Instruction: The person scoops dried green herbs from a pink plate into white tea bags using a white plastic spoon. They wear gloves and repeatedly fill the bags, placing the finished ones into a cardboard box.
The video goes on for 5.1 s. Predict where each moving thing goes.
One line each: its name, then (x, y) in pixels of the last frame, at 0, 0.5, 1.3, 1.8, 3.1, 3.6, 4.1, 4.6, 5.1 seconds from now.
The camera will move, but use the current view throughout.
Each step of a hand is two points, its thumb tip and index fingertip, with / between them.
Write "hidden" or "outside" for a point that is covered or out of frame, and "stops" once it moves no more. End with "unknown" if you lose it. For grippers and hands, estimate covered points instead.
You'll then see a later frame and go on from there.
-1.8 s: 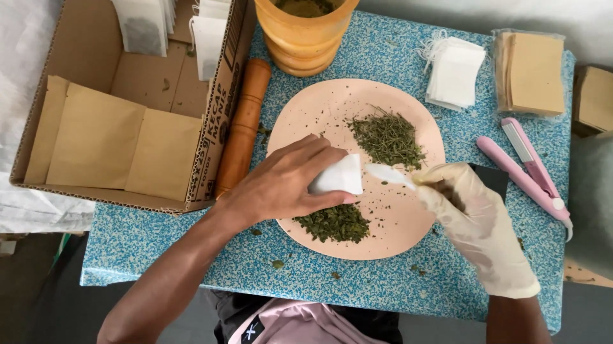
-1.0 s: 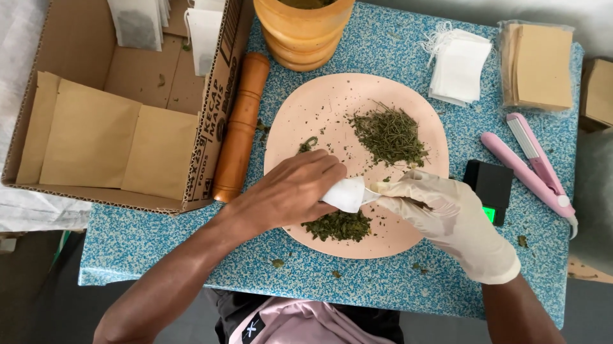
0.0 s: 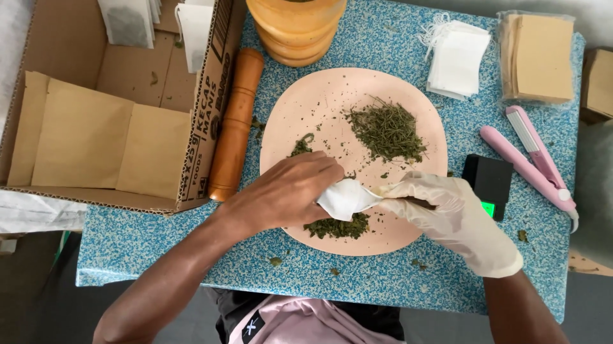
white tea bag: (339, 199) (331, 194) (336, 193) (333, 193) (331, 196) (335, 188) (337, 174) (350, 161) (356, 149)
white plastic spoon: (383, 198) (389, 203) (391, 198) (385, 198) (386, 205) (389, 185) (384, 191) (367, 183) (367, 183)
left hand: (332, 215)/(340, 185) (327, 206)/(329, 182) (327, 205)/(336, 174) (325, 204)/(335, 179) (323, 206)/(333, 182) (328, 206)/(333, 171) (330, 189)/(342, 154) (338, 161)/(348, 149) (338, 151)/(343, 147)
right hand: (384, 213)/(376, 191) (407, 213)/(396, 204) (399, 217)/(392, 194) (394, 217)/(390, 195) (400, 221)/(390, 204) (398, 206)/(395, 187) (383, 211)/(389, 180) (367, 145)/(372, 144) (358, 139)/(366, 132)

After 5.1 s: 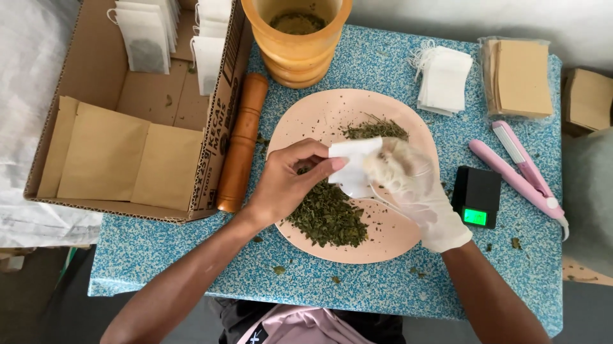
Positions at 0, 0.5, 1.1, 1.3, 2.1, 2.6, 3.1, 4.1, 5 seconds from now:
white tea bag: (352, 162) (347, 173) (347, 163) (347, 170) (378, 147) (384, 151) (380, 166) (359, 162) (362, 147)
left hand: (336, 164)/(341, 161) (342, 171)/(341, 162) (333, 157)/(338, 141) (337, 160)/(343, 147) (343, 170)/(346, 156) (341, 171)/(344, 156) (337, 161)/(343, 158) (341, 169)/(336, 167) (339, 171)/(338, 167)
right hand: (355, 153)/(361, 147) (356, 163)/(362, 156) (350, 170)/(356, 162) (346, 166)/(353, 157) (344, 169)/(350, 159) (338, 164)/(344, 155) (342, 175)/(347, 166) (341, 182)/(346, 174) (354, 178)/(349, 171)

